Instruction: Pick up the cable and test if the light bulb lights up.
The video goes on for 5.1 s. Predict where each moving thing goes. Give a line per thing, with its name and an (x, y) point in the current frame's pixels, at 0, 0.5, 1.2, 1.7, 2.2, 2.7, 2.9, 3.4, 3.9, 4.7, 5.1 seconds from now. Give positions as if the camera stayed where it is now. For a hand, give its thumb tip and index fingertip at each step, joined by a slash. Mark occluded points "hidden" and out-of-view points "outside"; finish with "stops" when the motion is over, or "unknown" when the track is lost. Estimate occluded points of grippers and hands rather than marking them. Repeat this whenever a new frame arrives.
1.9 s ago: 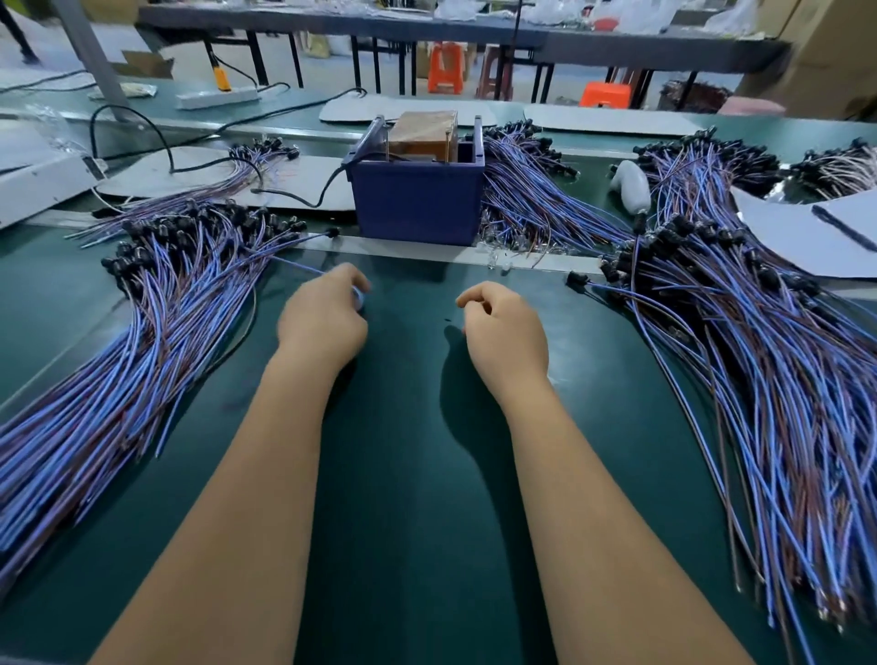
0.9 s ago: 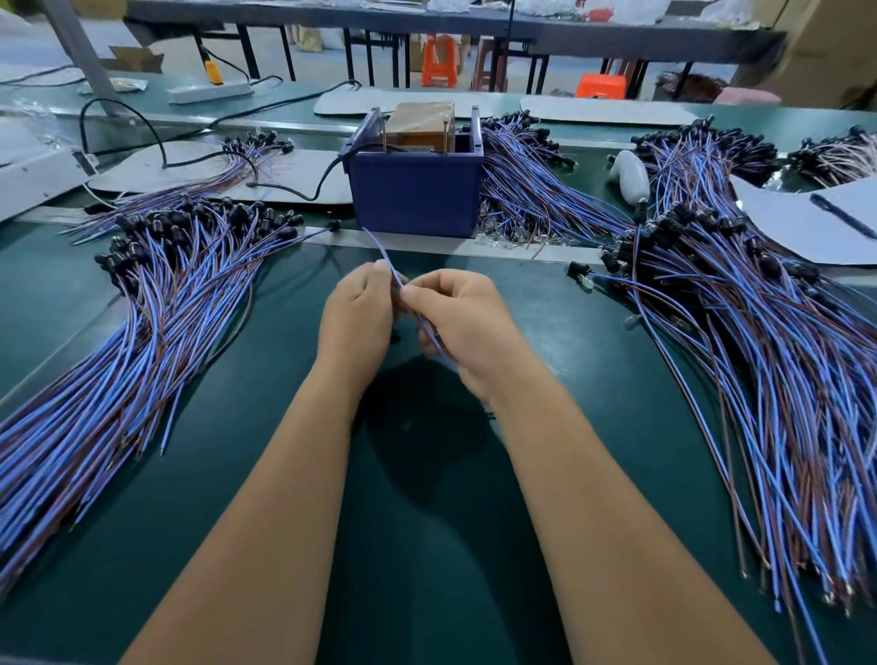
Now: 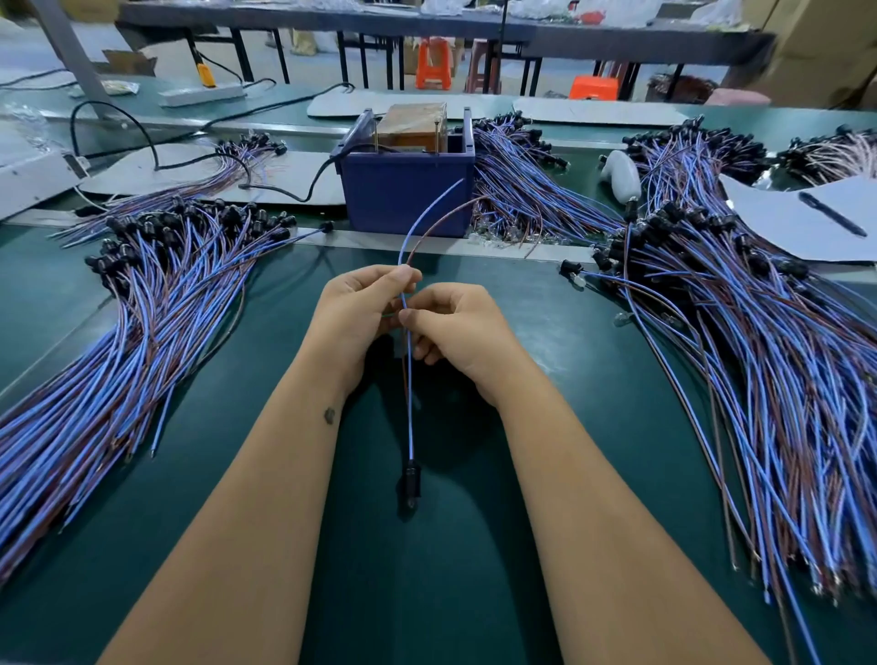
blue and brown cable with bulb: (407, 329) (417, 339) (472, 359) (470, 372) (464, 369) (465, 366) (467, 363) (468, 359) (468, 359) (416, 305) (422, 266)
left hand: (407, 271)/(418, 281) (427, 279)/(415, 302) (348, 287)/(370, 265) (364, 263)/(380, 243) (344, 255)/(354, 236) (357, 258)/(368, 238) (363, 259)/(374, 240) (367, 260)/(380, 239) (367, 259)/(380, 239) (383, 254)/(396, 262) (397, 267)/(394, 269)
right hand: (402, 317)/(402, 319) (418, 319)/(416, 306) (460, 263)/(442, 260) (446, 272)/(427, 270) (442, 274)/(423, 274) (440, 272)/(423, 273) (444, 268)/(428, 268) (441, 266)/(426, 264) (442, 265)/(427, 260) (435, 285)/(413, 278) (467, 245)/(445, 240)

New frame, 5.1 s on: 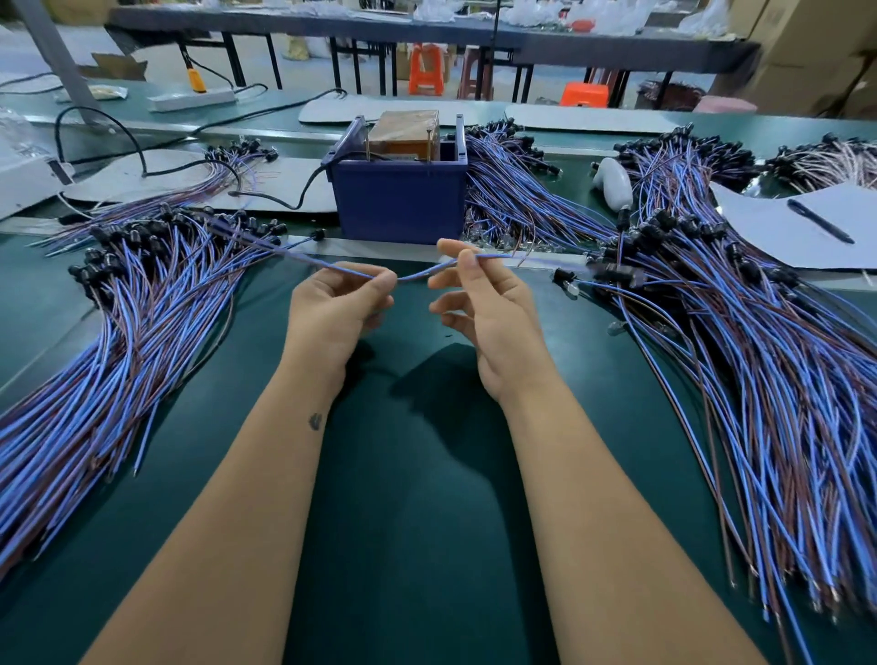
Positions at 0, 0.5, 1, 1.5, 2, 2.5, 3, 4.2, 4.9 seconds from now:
blue and brown cable with bulb: (414, 276) (509, 376) (642, 404) hidden hidden hidden hidden hidden hidden
blue and brown cable with bulb: (278, 251) (278, 251) (278, 251) (278, 251) (278, 251) (282, 258) (404, 345) (422, 330) (399, 353)
left hand: (389, 276)/(386, 279) (479, 364)/(512, 359) (464, 347)/(478, 356) (454, 323)/(475, 333) (371, 290)/(379, 293) (283, 265)/(283, 275) (419, 280)/(393, 340) (406, 277)/(420, 263) (373, 263)/(385, 265)
right hand: (460, 255)/(437, 249) (511, 271)/(486, 278) (601, 267)/(595, 291) (503, 297)/(508, 269) (428, 309)/(412, 307) (421, 303)/(410, 307) (433, 276)/(406, 285) (420, 288)/(401, 270) (458, 283)/(446, 274)

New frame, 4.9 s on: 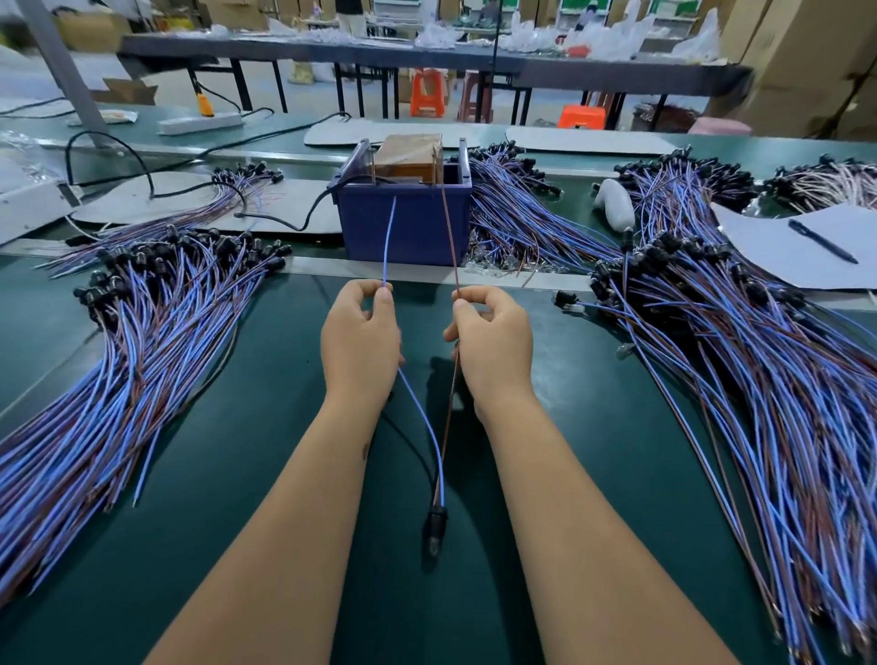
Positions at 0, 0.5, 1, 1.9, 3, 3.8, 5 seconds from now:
blue and brown cable with bulb: (404, 377) (386, 374) (373, 363) (370, 362) (411, 340) (528, 381) hidden
left hand: (378, 286)/(390, 288) (365, 289)/(380, 268) (346, 282)/(352, 259) (342, 287)/(346, 266) (399, 279)/(401, 284) (549, 374)/(542, 369) (321, 329)/(307, 312)
right hand: (463, 306)/(451, 297) (469, 311)/(454, 297) (471, 308)/(457, 293) (471, 309)/(458, 293) (424, 312)/(416, 288) (546, 280)/(519, 303) (410, 339)/(399, 348)

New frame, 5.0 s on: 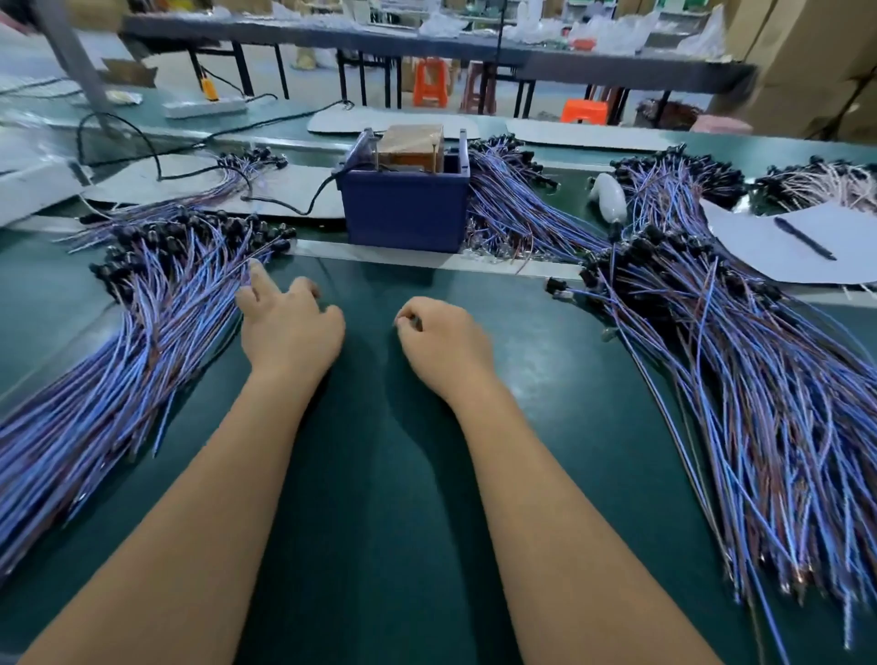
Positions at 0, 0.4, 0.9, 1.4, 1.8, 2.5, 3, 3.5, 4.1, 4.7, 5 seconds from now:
blue and brown cable with bulb: hidden (242, 320) (265, 308) (313, 286) (415, 319) (445, 334) (440, 328) (438, 329) (395, 349) (382, 345) (380, 343)
left hand: (324, 308)/(310, 293) (284, 294)/(253, 278) (268, 273)/(276, 262) (334, 282)/(360, 272) (416, 268)/(406, 315) (459, 296)/(442, 332) (418, 287)/(450, 286) (403, 276)/(414, 283) (371, 278)/(393, 273) (353, 282)/(379, 270) (354, 284)/(380, 274)
right hand: (407, 318)/(397, 327) (411, 310)/(402, 322) (411, 310)/(398, 321) (442, 298)/(421, 297) (452, 285)/(427, 291) (441, 298)/(430, 294) (439, 291)/(423, 290) (431, 287)/(415, 289) (469, 275)/(452, 273) (465, 281)/(446, 278) (465, 282)/(447, 279)

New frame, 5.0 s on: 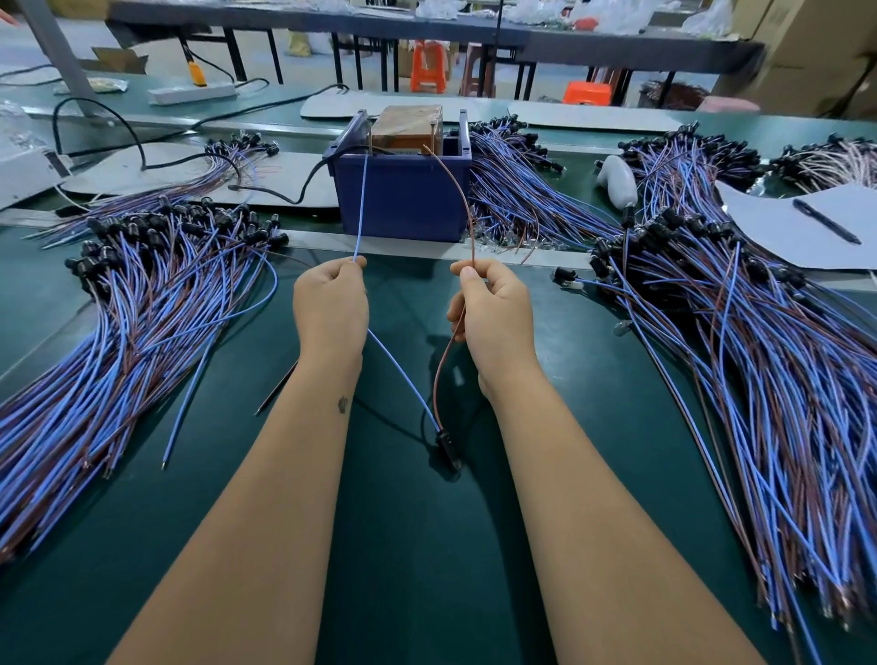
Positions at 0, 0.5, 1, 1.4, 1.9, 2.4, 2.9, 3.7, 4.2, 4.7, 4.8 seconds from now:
blue and brown cable with bulb: (378, 340) (380, 339) (379, 339) (376, 337) (376, 337) (374, 335) (421, 317) (436, 263) (502, 337) (744, 346) (756, 368)
left hand: (349, 277)/(377, 265) (351, 272)/(377, 257) (353, 274)/(378, 260) (347, 273)/(375, 261) (344, 273)/(369, 260) (341, 274)/(366, 258) (416, 269)/(435, 262) (410, 256)/(415, 265) (512, 333)/(519, 329) (682, 401)/(752, 368) (675, 390)/(715, 379)
right hand: (469, 273)/(450, 269) (476, 273)/(458, 270) (479, 274)/(461, 269) (481, 273)/(463, 268) (489, 278)/(472, 272) (493, 284)/(476, 278) (427, 284)/(414, 285) (483, 252)/(460, 252) (516, 283)/(500, 282) (717, 288)/(712, 267) (726, 300)/(727, 274)

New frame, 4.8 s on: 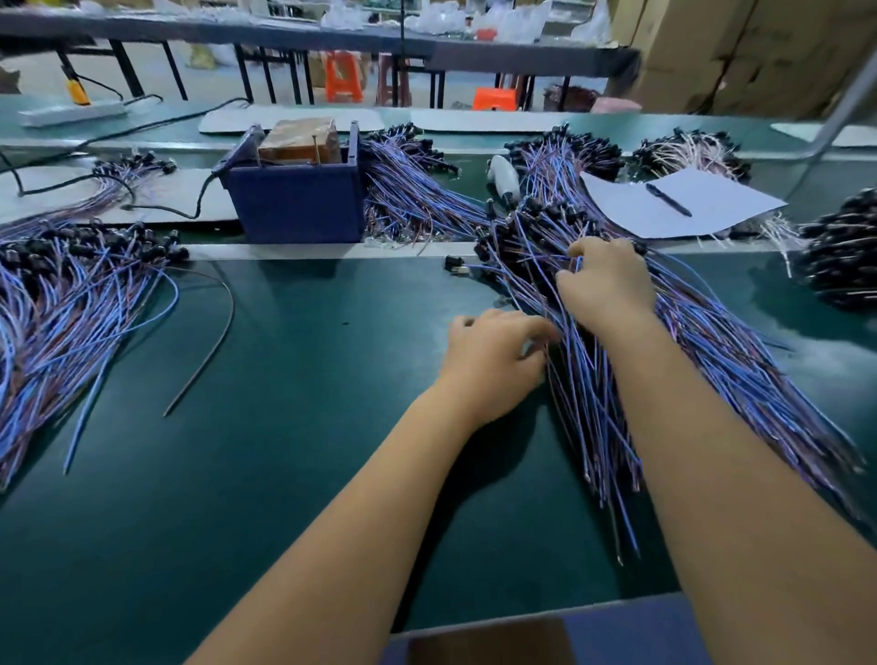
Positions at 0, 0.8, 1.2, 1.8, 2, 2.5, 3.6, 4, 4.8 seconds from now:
blue and brown cable with bulb: (171, 306) (181, 306) (240, 328) (265, 351) (267, 354) (329, 338) (319, 361) (290, 338) (267, 343)
left hand: (532, 344)/(562, 332) (230, 314)/(232, 285) (303, 337)/(331, 332) (218, 287)/(252, 291) (188, 292)/(162, 267) (196, 275)/(195, 250) (214, 275)/(231, 266) (227, 281)/(248, 273) (253, 262)/(290, 277)
right hand: (570, 268)/(573, 248) (306, 304)/(292, 307) (333, 287)/(314, 280) (283, 325)/(248, 304) (294, 337)/(251, 338) (408, 304)/(403, 311) (299, 324)/(324, 330) (307, 339)/(300, 327) (267, 324)/(260, 334)

